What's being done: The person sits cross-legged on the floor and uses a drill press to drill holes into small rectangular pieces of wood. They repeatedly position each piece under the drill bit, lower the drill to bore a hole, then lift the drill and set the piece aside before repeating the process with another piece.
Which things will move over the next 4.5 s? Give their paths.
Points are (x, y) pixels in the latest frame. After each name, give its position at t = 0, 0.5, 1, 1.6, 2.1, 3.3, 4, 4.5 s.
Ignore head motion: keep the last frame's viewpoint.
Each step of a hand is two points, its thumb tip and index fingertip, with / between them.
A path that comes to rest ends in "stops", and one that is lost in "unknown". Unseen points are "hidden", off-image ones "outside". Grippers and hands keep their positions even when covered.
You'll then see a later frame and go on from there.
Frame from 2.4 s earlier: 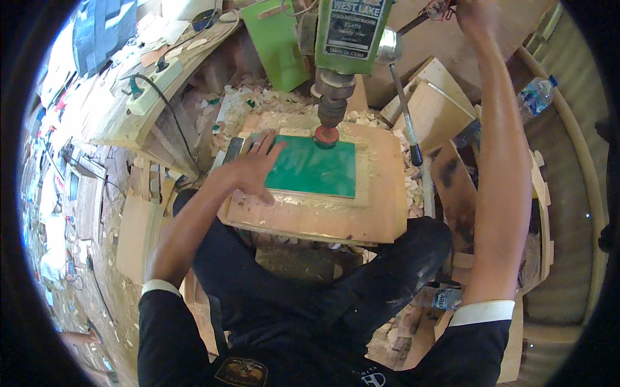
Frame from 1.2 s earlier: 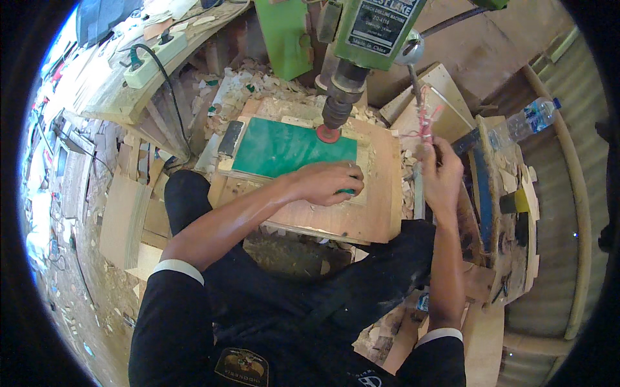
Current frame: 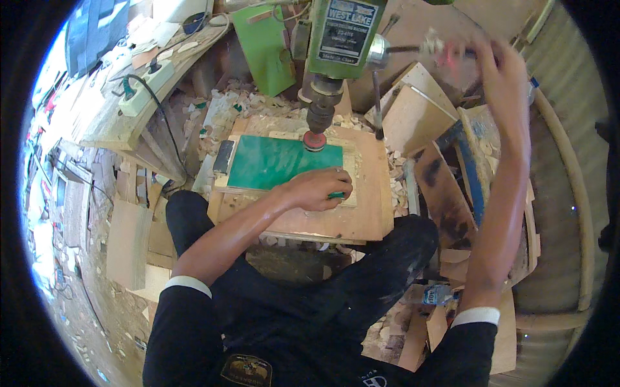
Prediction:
drill press feed handle: (431, 48) (403, 21) (405, 16) (427, 121) (412, 101) (412, 102) (413, 119) (408, 114)
small dark metal tool: (507, 268) (507, 268) (507, 268) (502, 269) (482, 236) hidden (483, 258) hidden
left hand: (338, 202)/(343, 196) (338, 204)/(343, 195) (393, 113)/(420, 123) (411, 142)/(435, 134) (444, 151)/(445, 138) (448, 141)/(450, 144) (408, 142)/(432, 143) (419, 159)/(430, 147)
right hand: (473, 42)/(474, 47) outside outside (497, 274)/(499, 281) (480, 237)/(474, 236) (374, 145)/(377, 156) (481, 271)/(474, 276) (503, 156)/(501, 146)

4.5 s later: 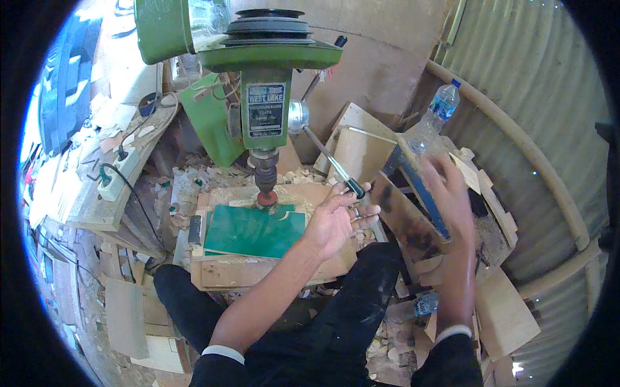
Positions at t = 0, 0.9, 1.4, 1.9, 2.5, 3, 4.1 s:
drill press feed handle: (332, 162) (323, 72) stops
left hand: (350, 196)/(360, 181) (298, 253)/(304, 238) (283, 254)/(286, 236) (236, 235)/(220, 204) (227, 263)/(232, 209) (228, 261)/(228, 211) (221, 220)/(212, 218)
right hand: (429, 165)/(429, 156) (332, 30)/(339, 36) (337, 37)/(341, 37) (338, 35)/(341, 38) (339, 35)/(345, 36) (340, 28)/(344, 33) (341, 27)/(345, 37)

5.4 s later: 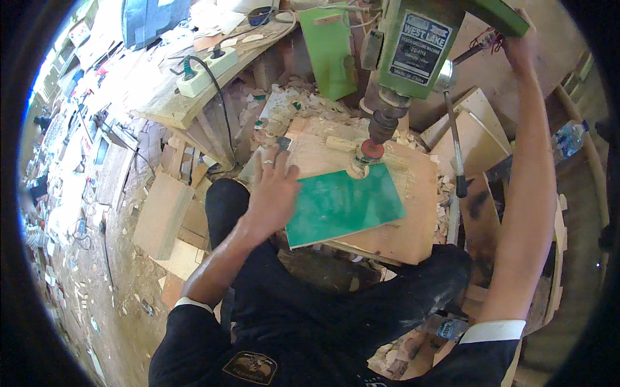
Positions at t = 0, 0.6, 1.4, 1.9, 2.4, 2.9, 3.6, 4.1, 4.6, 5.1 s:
green-faced plywood board stack: (344, 205) (337, 193) (333, 198) (322, 198) stops
drill press feed handle: (478, 46) (483, 50) (480, 47) (483, 52) (497, 87) (488, 112) (482, 127) (471, 133) (458, 137) (450, 136)
left hand: (305, 193)/(302, 178) (392, 227)/(407, 199) (390, 221)/(399, 202) (377, 222)/(387, 204) stops
right hand: (504, 17)/(507, 10) (505, 19)/(505, 12) (509, 16)/(508, 9) (526, 18)/(527, 35) (538, 81)/(537, 86) (520, 128)/(519, 129) (503, 150)/(505, 157) (484, 163)/(488, 164) (462, 167)/(470, 162) (447, 167)/(452, 168)

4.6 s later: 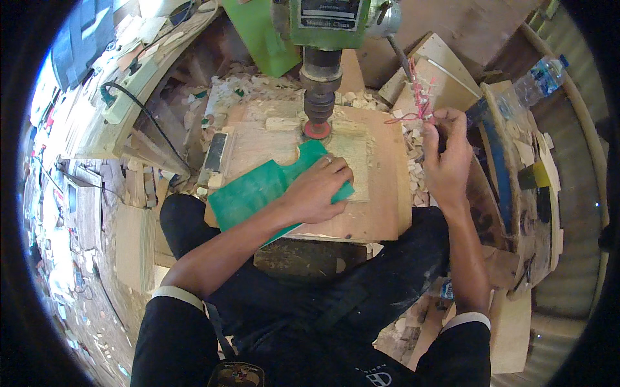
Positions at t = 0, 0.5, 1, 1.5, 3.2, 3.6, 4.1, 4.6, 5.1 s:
green-faced plywood board stack: (277, 190) (277, 190) (276, 190) (274, 190) (302, 204) (297, 210) (215, 135) (96, 263) (170, 357)
drill press feed handle: (417, 87) (407, 87) (397, 82) (386, 71) outside outside outside hidden hidden
left hand: (342, 203)/(349, 181) (341, 203)/(348, 182) (341, 204)/(348, 182) (340, 205)/(346, 182) (305, 223)/(300, 191) (301, 225)/(292, 193) (199, 169)/(164, 152) (100, 255)/(94, 255) (161, 358)/(163, 359)
right hand: (428, 122)/(437, 115) (410, 124)/(417, 123) (396, 116)/(405, 116) (384, 95)/(390, 95) outside outside outside (429, 10)/(429, 10) (285, 221)/(291, 212)

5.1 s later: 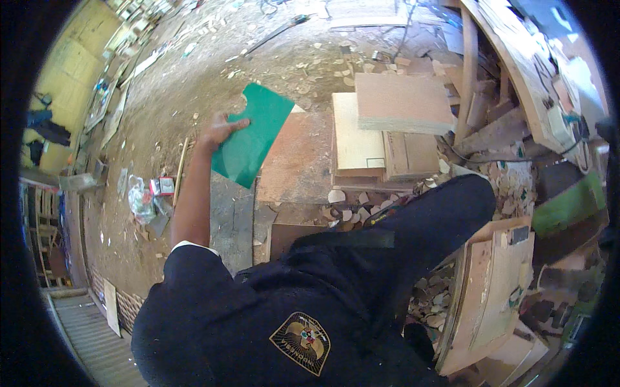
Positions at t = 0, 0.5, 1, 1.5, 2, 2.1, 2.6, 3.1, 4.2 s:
green-faced plywood board stack: (254, 134) (227, 200) (268, 225) stops
green wood offcuts: (516, 293) (516, 293) (516, 293) (516, 293) (515, 296) (530, 289) (526, 278) (524, 276) hidden
left hand: (251, 124)/(247, 122) (224, 192)/(219, 195) (279, 135)/(279, 131) (488, 304)/(505, 296) (491, 302)/(509, 291) (492, 300)/(511, 289) (516, 279)/(533, 268) (515, 278)/(528, 274) (519, 285)/(520, 294)

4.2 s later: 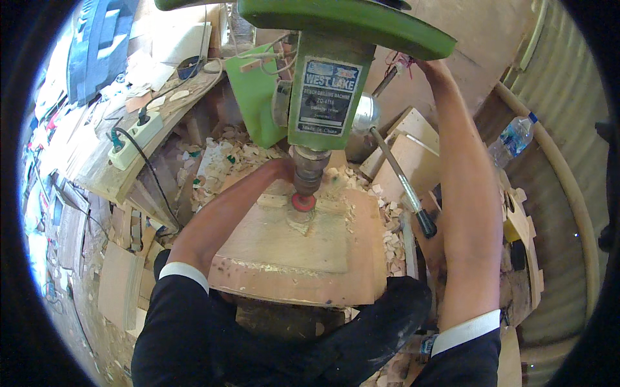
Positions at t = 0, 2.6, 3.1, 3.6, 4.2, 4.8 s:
plain plywood board stack: (117, 285) (118, 278) (116, 277) (108, 281) (290, 261) (281, 239)
left hand: (308, 186)/(323, 179) (124, 304)/(105, 272) (123, 303)/(105, 272) (114, 309)/(96, 274) (275, 298)/(295, 241) (269, 270)/(270, 241)

